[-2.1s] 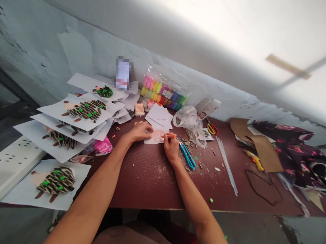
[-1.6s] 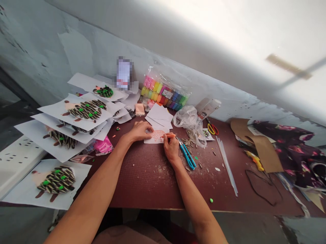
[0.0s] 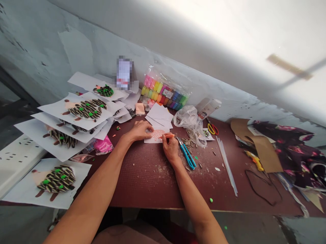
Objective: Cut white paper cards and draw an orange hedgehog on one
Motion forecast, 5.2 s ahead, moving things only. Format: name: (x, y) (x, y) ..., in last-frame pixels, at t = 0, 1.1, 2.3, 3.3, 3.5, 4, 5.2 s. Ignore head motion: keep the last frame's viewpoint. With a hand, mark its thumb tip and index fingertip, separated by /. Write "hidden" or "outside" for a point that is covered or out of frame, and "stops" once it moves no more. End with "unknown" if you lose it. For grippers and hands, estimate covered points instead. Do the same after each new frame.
orange marker: (168, 136) (171, 135) (170, 136) (171, 136) (174, 136) stops
right hand: (163, 135)/(162, 138) (166, 134)/(164, 137) (166, 134)/(164, 137) (166, 134)/(164, 137) (169, 133)/(167, 137) (167, 134)/(166, 136) (171, 133)/(169, 136)

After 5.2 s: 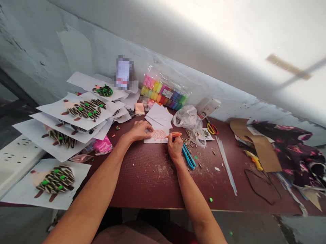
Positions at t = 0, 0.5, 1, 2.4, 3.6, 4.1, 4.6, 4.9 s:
white card with orange hedgehog drawing: (156, 136) (156, 136) (156, 136) (156, 132) (151, 143) stops
orange marker: (174, 135) (173, 135) (176, 135) (177, 156) (179, 151) (179, 153) hidden hidden
left hand: (149, 135)/(152, 132) (149, 135)/(152, 132) (150, 134)/(152, 132) (146, 125)/(148, 123) (144, 133)/(145, 132) stops
right hand: (171, 133)/(169, 136) (169, 134)/(168, 136) (172, 134)/(170, 138) (169, 145)/(173, 149) (175, 141)/(176, 144) (175, 142)/(177, 143) (172, 138)/(173, 139) (165, 140)/(166, 141)

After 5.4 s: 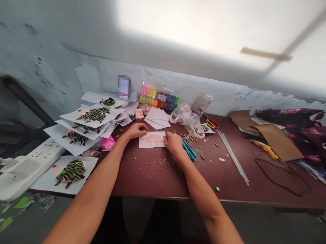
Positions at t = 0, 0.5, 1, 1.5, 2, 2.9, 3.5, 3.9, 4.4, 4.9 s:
packet of peach clay: (139, 113) (139, 113) (139, 113) (139, 113) (139, 113) (139, 112) (144, 120) (146, 123) stops
left hand: (146, 132)/(147, 132) (142, 127)/(145, 127) (142, 133)/(147, 133) (145, 133)/(151, 132) (141, 123)/(141, 120) (139, 116)/(139, 117) (145, 115)/(146, 118) (146, 118)/(147, 120) (149, 122)/(149, 124) (148, 122)/(148, 123)
right hand: (164, 136)/(166, 138) (171, 135)/(168, 134) (167, 133)/(166, 133) (164, 132)/(164, 135) (163, 122)/(162, 123) (142, 114)/(143, 114) (146, 119)/(149, 121) (152, 124)/(153, 128) (151, 127)/(153, 129) (152, 128)/(154, 130)

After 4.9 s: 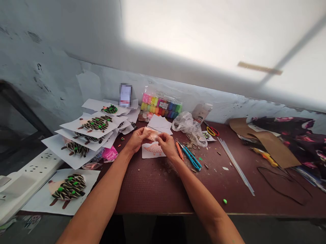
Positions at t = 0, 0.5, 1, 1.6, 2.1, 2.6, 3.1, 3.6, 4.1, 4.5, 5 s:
packet of peach clay: (151, 134) (149, 135) (148, 137) (149, 135) (148, 135) (141, 132) (138, 132) (135, 132) stops
left hand: (152, 131)/(151, 132) (153, 133)/(150, 132) (154, 132)/(148, 133) (157, 136)/(153, 134) (157, 136)/(152, 134) (145, 130)/(143, 130) (142, 132)/(146, 132) (143, 142)/(147, 142) stops
right hand: (155, 137)/(157, 139) (154, 137)/(153, 133) (151, 139)/(150, 136) (155, 137)/(154, 138) (154, 138)/(154, 139) (157, 133)/(158, 134) (156, 143)/(153, 144) (155, 149)/(148, 148) (149, 151)/(147, 151) stops

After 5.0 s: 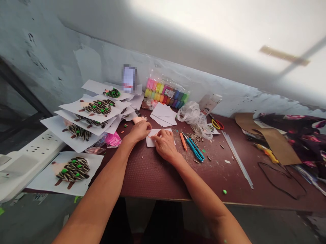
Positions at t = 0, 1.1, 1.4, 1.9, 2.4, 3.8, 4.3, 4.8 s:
left hand: (147, 131)/(150, 131) (149, 136)/(151, 137) (152, 127)/(159, 128) (156, 131)/(159, 132) stops
right hand: (153, 139)/(150, 138) (163, 135)/(159, 134) (163, 138)/(162, 140) (163, 145)/(160, 144) (162, 146)/(159, 144) (164, 145)/(160, 145) (161, 149)/(158, 148) (163, 146)/(159, 145)

